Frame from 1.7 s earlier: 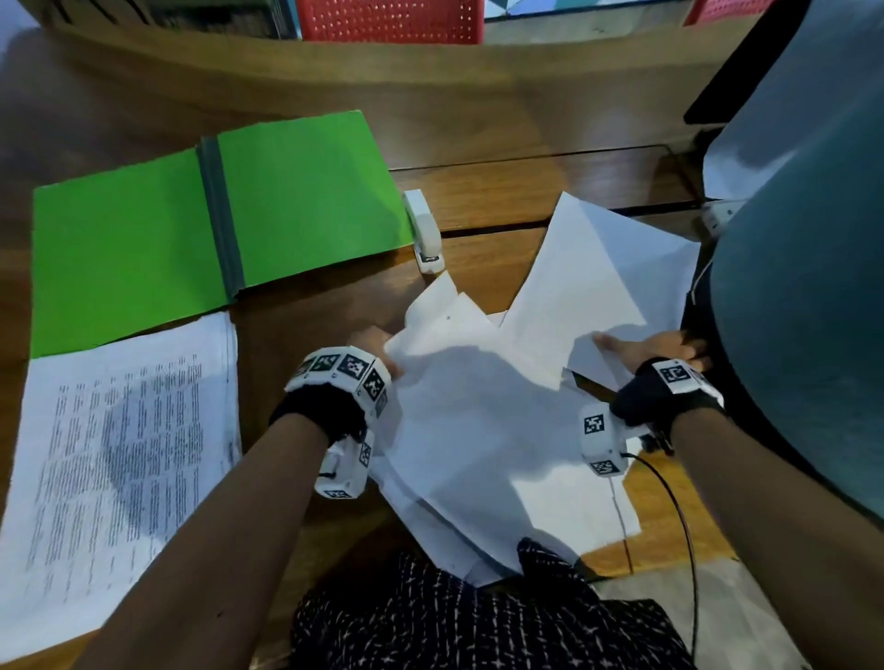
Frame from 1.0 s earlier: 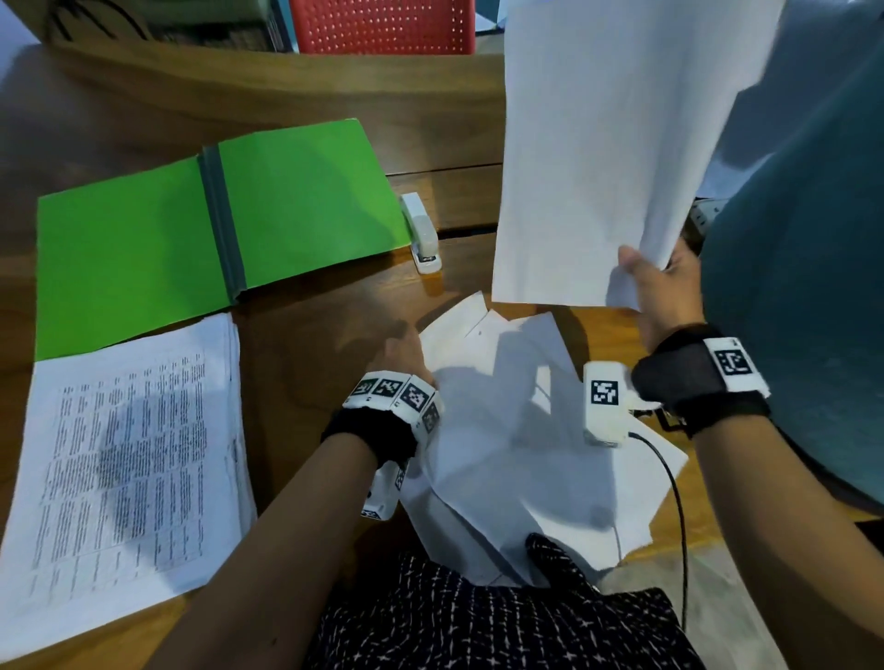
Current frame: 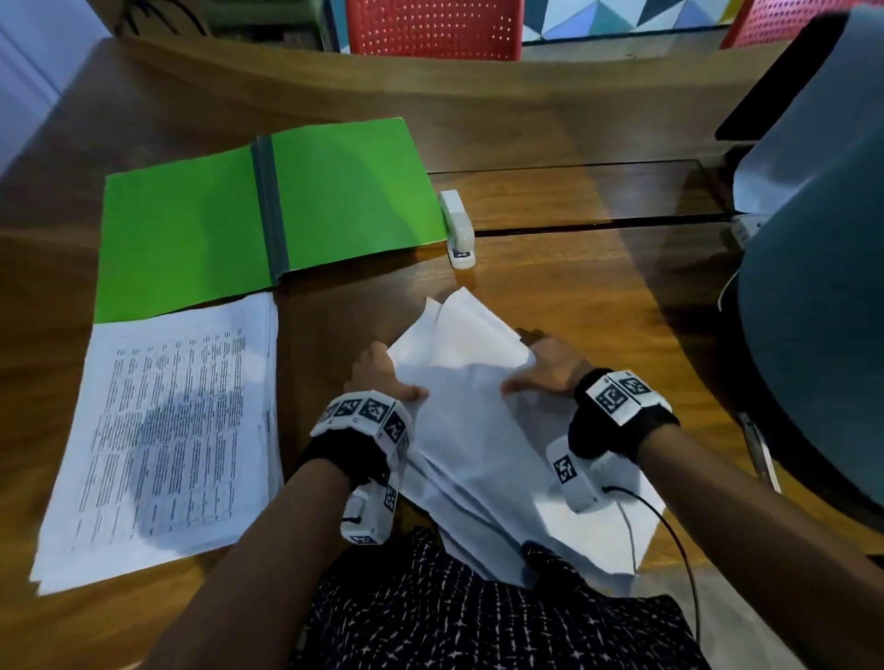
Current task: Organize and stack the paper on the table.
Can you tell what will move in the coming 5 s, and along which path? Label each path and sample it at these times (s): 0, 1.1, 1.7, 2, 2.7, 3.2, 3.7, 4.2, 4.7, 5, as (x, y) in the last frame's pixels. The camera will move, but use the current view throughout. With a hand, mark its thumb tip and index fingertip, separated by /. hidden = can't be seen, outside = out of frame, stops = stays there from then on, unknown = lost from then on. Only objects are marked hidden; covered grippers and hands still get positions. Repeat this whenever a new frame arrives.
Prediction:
stack of printed paper: (168, 435) (168, 435) (168, 435) (168, 435) (168, 435) (168, 435) (168, 435) (168, 435) (200, 419) (177, 324)
bunch of loose paper sheets: (497, 435) (468, 357) (466, 388) (477, 376) (386, 128) (356, 241) (356, 288) (193, 317) hidden hidden
left hand: (433, 390)/(384, 356) (400, 368)/(382, 370) (365, 347)/(371, 368) (412, 349)/(398, 363) (310, 193)/(279, 158) (300, 255)/(263, 223) (293, 322)/(290, 300) (80, 270)/(88, 266) (121, 406)/(97, 405) (67, 345)/(74, 326)
right hand: (497, 385)/(514, 350) (424, 372)/(418, 383) (529, 340)/(542, 337) (547, 351)/(556, 341) (554, 135)/(613, 58) (463, 280)/(468, 231) (429, 342)/(436, 288) (281, 332)/(289, 319) (246, 416)/(268, 401) (233, 360)/(255, 327)

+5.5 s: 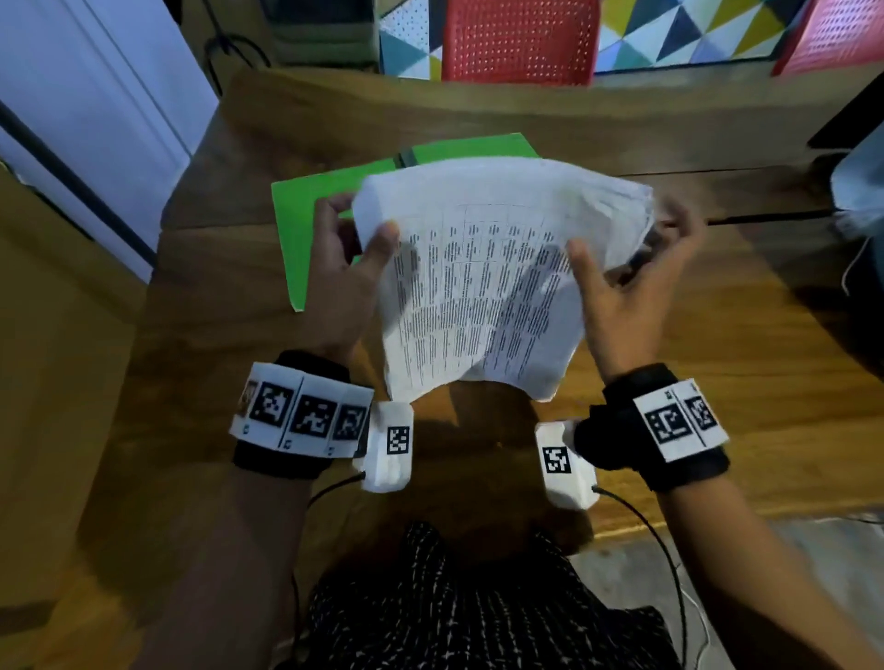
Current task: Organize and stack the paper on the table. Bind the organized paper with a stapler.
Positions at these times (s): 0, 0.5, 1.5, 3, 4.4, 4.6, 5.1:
stack of printed paper: (486, 276) (489, 277) (507, 280) (506, 357) (541, 357) (536, 371) (544, 370)
left hand: (396, 221)/(378, 200) (389, 217)/(383, 190) (441, 259)/(415, 235) (414, 347)/(392, 344) (444, 304)/(441, 313) (449, 331)/(444, 336) (471, 317)/(443, 287)
right hand: (571, 241)/(649, 201) (592, 243)/(612, 191) (624, 272)/(627, 196) (588, 402)/(591, 404) (614, 309)/(606, 272) (584, 335)/(587, 280) (567, 308)/(564, 300)

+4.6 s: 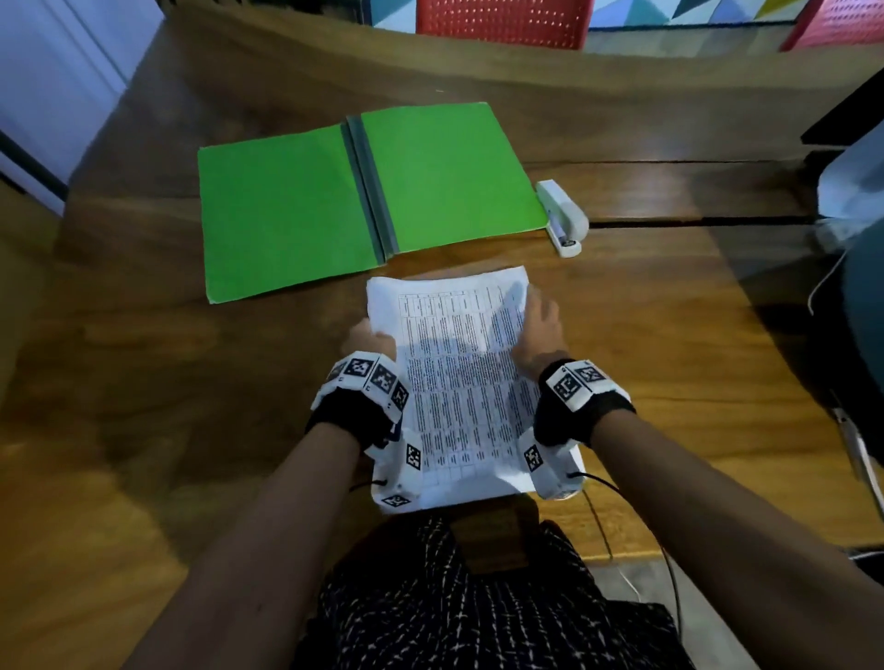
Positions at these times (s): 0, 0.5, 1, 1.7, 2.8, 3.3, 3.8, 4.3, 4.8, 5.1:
white stapler: (562, 217) (562, 217) (562, 217) (567, 229) (532, 291) (507, 265) (435, 275) (434, 268) (425, 215) (424, 218)
stack of printed paper: (463, 387) (469, 388) (474, 396) (473, 394) (469, 387) (470, 381) (466, 377) (468, 379) (470, 370) (462, 365)
left hand: (375, 335)/(374, 338) (399, 322)/(372, 286) (494, 308)/(476, 275) (460, 285)/(455, 268) (395, 305)/(375, 308) (389, 296)/(374, 301) (388, 274)/(384, 256) (382, 289)/(387, 291) (387, 298)/(384, 294) (388, 290)/(383, 288)
right hand: (521, 349)/(531, 287) (505, 317)/(506, 306) (575, 211)/(585, 192) (568, 227)/(579, 230) (520, 293)/(528, 296) (488, 258)/(503, 270) (429, 282)/(428, 282) (429, 270)/(426, 270) (411, 219)/(420, 215) (412, 222)/(419, 217)

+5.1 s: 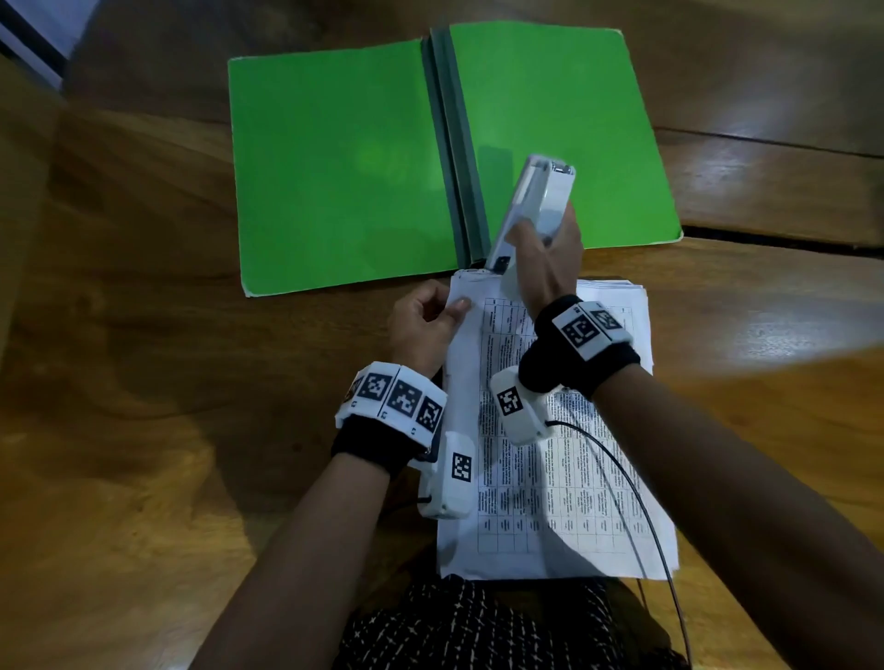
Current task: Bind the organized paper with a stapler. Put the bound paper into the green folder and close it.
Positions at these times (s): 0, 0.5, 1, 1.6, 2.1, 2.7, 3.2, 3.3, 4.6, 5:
white stapler: (533, 214) (517, 220) (516, 216) (508, 221) (497, 221) (667, 213) (711, 231) (712, 232) (719, 241) (719, 241)
stack of printed paper: (552, 426) (551, 421) (550, 421) (558, 422) (560, 424) (559, 425) (594, 427) (594, 427) (526, 409) (504, 448)
left hand: (467, 301)/(465, 306) (472, 292)/(469, 298) (458, 296)/(459, 296) (462, 307)/(460, 295) (466, 311)/(468, 286) (498, 274)/(506, 277) (531, 275)/(542, 288) (532, 277)/(545, 288) unknown
right hand: (515, 217)/(524, 207) (500, 228)/(502, 231) (495, 223)/(504, 227) (488, 228)/(497, 231) (482, 227)/(486, 236) (657, 196)/(671, 196) (710, 213)/(725, 222) (707, 222)/(729, 223) (613, 332)/(625, 346) (574, 382)/(575, 348)

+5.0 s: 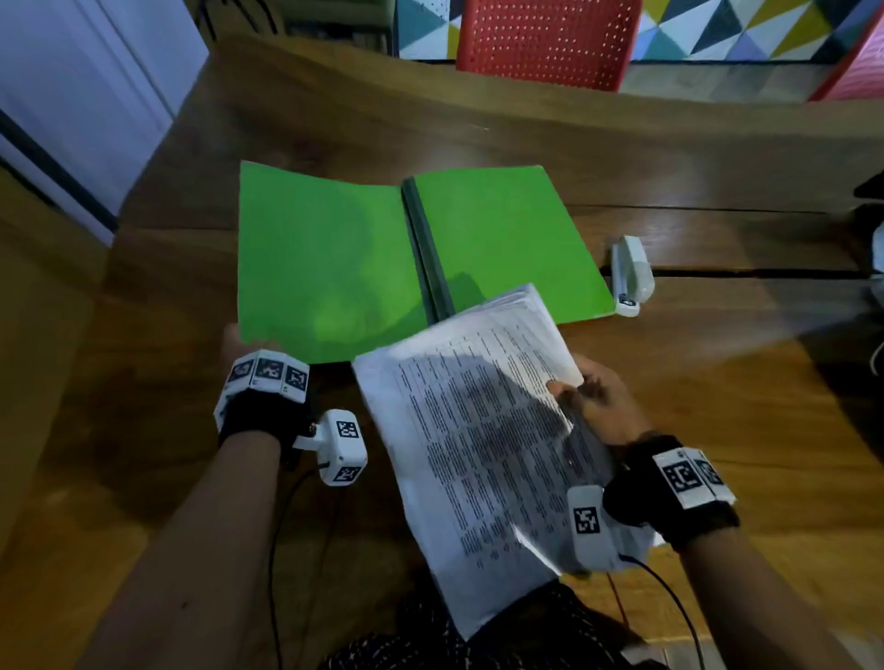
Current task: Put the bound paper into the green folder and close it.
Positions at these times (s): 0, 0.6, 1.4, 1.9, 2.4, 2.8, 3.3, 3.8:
green folder: hidden (390, 400) (383, 400) (383, 400) (375, 413) (357, 468) (495, 405) (493, 394)
stack of printed paper: (490, 449) (497, 397) (479, 397) (480, 404) (479, 405) (481, 405) hidden hidden
right hand: (535, 383)/(532, 358) (563, 369)/(565, 357) (552, 406)/(560, 375) (420, 431)/(432, 381) (389, 463)/(404, 405) (437, 456)/(455, 402) (625, 406)/(564, 435) (582, 432)/(591, 379)

